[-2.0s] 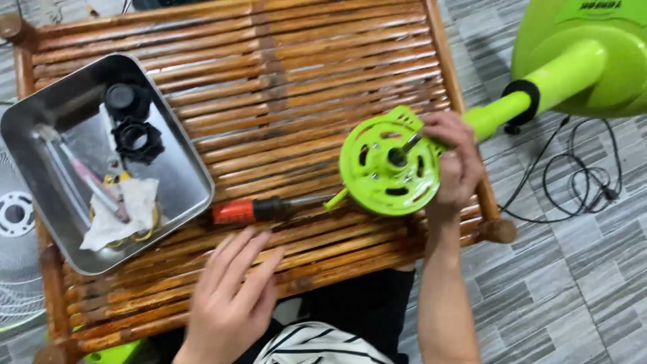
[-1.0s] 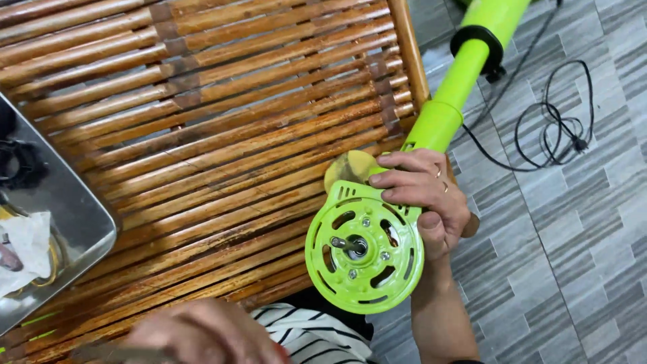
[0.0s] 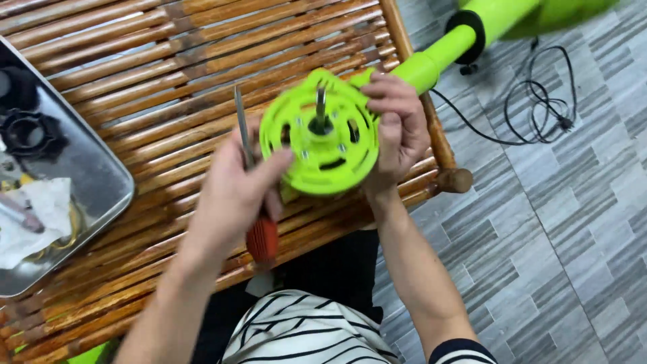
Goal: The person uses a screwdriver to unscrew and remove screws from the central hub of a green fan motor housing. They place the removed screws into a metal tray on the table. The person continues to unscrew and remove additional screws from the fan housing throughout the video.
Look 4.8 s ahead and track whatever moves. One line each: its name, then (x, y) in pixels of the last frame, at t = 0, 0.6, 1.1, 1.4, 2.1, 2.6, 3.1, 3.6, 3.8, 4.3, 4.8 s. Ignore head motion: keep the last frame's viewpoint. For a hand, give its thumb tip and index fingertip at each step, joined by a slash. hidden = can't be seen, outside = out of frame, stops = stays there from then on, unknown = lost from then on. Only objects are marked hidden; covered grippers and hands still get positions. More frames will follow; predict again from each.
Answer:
green pedestal fan with bare motor housing: (321, 136) (305, 94) (310, 98) (309, 98) (326, 105) (329, 101) (330, 103) (328, 110) stops
red and black screwdriver: (257, 197) (234, 151) (247, 161) (270, 171) (480, 203) (438, 184) (432, 186) (426, 188) (423, 193) (404, 204) (425, 204)
small metal screw: hidden hidden hidden hidden (342, 131) (342, 131) (341, 131) (336, 144) stops
left hand: (287, 158)/(288, 139) (269, 102)/(268, 62) (270, 108)/(262, 66) (271, 112)/(268, 68) (339, 161)/(297, 63) (341, 156)/(299, 61) (342, 153)/(305, 67) (354, 170)/(294, 68) (357, 174)/(311, 74) (356, 169)/(320, 79) (356, 167)/(318, 76)
right hand: (384, 116)/(368, 111) (334, 123)/(367, 96) (268, 241)/(297, 186) (284, 230)/(287, 178) (527, 256)/(527, 221) (469, 226)/(482, 200) (458, 225)/(465, 197) (455, 226)/(465, 185) (434, 223)/(472, 182) (418, 247)/(411, 227) (459, 257)/(437, 243)

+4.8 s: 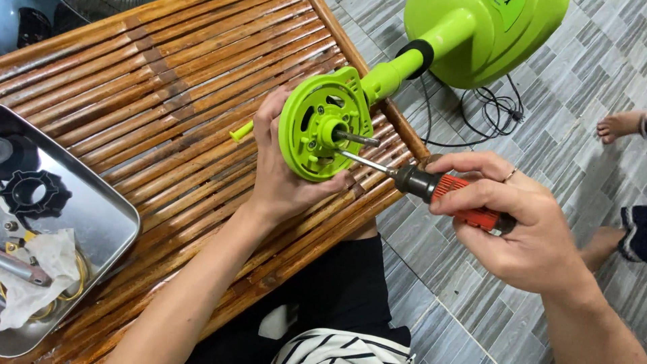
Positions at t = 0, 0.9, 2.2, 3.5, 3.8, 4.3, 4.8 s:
red and black screwdriver: (420, 183) (426, 181) (411, 164) (413, 172) (413, 173) (419, 171) (411, 175)
right hand: (461, 228)/(439, 217) (469, 225)/(450, 211) (458, 199)/(456, 169) (438, 185)/(451, 181) (433, 186)/(450, 184) (445, 183)/(464, 179) (434, 204)/(446, 190)

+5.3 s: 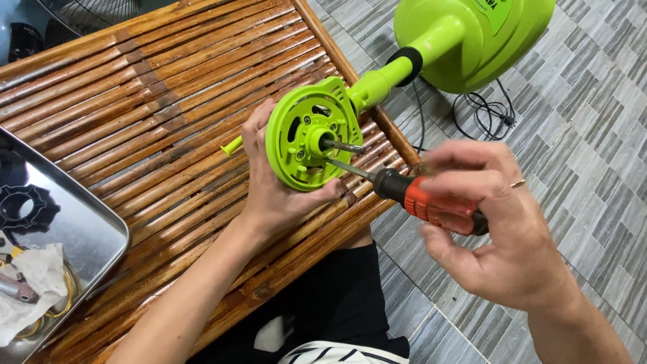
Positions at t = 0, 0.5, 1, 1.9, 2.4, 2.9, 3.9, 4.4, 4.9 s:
red and black screwdriver: (395, 186) (395, 176) (395, 176) (403, 179) (404, 176) (406, 173) hidden hidden hidden
small metal screw: (327, 160) (324, 157) (324, 155) (325, 158) (325, 158) (326, 160) (337, 161) stops
right hand: (425, 232)/(430, 190) (401, 243)/(436, 154) (431, 207)/(457, 135) (435, 202)/(460, 150) (440, 186)/(464, 140) (452, 199)/(474, 139) (341, 168)/(349, 162) (349, 168)/(344, 151) (343, 165)/(344, 158)

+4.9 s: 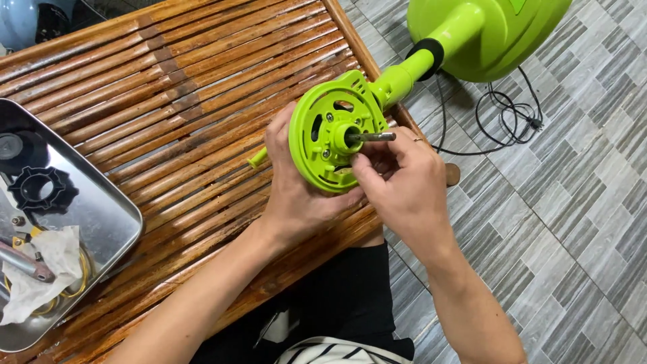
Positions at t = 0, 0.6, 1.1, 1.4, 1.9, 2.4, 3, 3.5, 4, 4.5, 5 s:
small metal screw: (358, 154) (357, 151) (359, 151) (355, 153) (356, 153) (357, 151) (355, 158) (343, 158) (353, 153) (352, 159) hidden
left hand: (366, 182)/(314, 109) (363, 181)/(309, 107) (365, 179)/(306, 105) (368, 175)/(308, 105) (366, 189)/(292, 95) (363, 187)/(290, 93) (360, 186)/(291, 94) (353, 178)/(285, 92) (357, 183)/(280, 104) (349, 174)/(276, 109) (344, 203)/(262, 120)
right hand: (360, 161)/(361, 154) (357, 158)/(361, 152) (358, 157)/(362, 148) (352, 161)/(362, 153) (354, 161)/(358, 155) (353, 160)/(357, 154) (359, 162)/(356, 148) (356, 159)/(357, 149) (350, 158)/(359, 148) (353, 159)/(357, 157) (382, 189)/(385, 188)

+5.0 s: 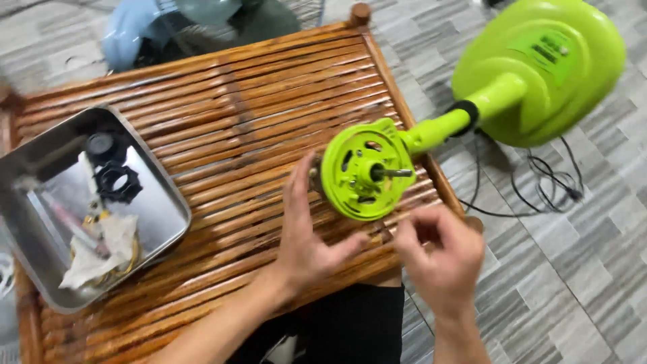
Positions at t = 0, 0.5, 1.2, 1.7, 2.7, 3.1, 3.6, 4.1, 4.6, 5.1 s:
green pedestal fan with bare motor housing: (366, 171) (366, 171) (366, 171) (366, 171) (364, 183) (360, 185) (360, 181) stops
red and black screwdriver: hidden hidden hidden (444, 287) (435, 232) (422, 225) (416, 210) (418, 209) (420, 214) (396, 212)
small metal screw: (353, 186) (353, 186) (353, 186) (353, 186) (343, 185) (338, 186) (334, 183) (332, 185) (334, 187) (325, 183)
left hand: (371, 234)/(311, 155) (174, 336)/(175, 313) (171, 358)/(173, 329) (363, 241)/(383, 241) (371, 209)/(340, 205) (367, 208)/(340, 215) (366, 203)/(338, 206) (364, 203)/(338, 204) stops
right hand: (406, 226)/(409, 225) outside (299, 363)/outside (456, 341)/(438, 261) (456, 255)/(441, 258) (434, 261)/(437, 220) (442, 238)/(454, 215) (453, 241)/(462, 209) (450, 244)/(462, 218) (434, 245)/(420, 246)

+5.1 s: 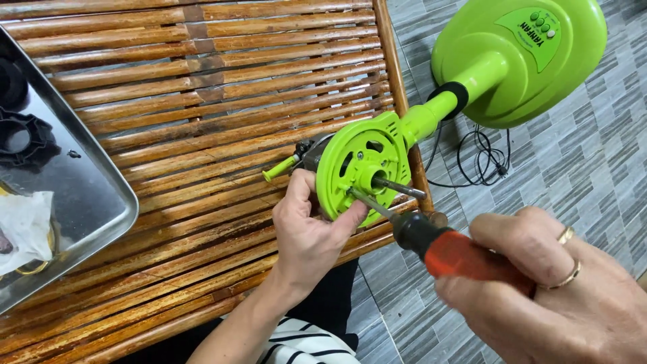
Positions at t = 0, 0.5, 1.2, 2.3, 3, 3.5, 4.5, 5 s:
green pedestal fan with bare motor housing: (362, 171) (363, 171) (362, 171) (353, 173) (347, 175) (350, 182) (377, 188) (382, 186)
red and black screwdriver: (420, 235) (441, 232) (441, 231) (435, 210) (404, 220) (402, 208) (405, 168) (413, 164)
small metal screw: (351, 190) (353, 191) (350, 192) (343, 192) (335, 194) (336, 198) hidden hidden
left hand: (364, 202)/(337, 199) (368, 202)/(339, 199) (368, 202)/(339, 201) (360, 204)/(333, 198) (356, 201)/(331, 190) (354, 205)/(329, 194) (330, 163)/(330, 120) (353, 178)/(372, 160)
right hand: (460, 286)/(451, 292) (490, 287)/(492, 292) (482, 280)/(490, 278) (466, 241)/(518, 210) (446, 250)/(421, 240) (442, 242)/(429, 178) (439, 180)/(410, 122) (433, 140)/(430, 45)

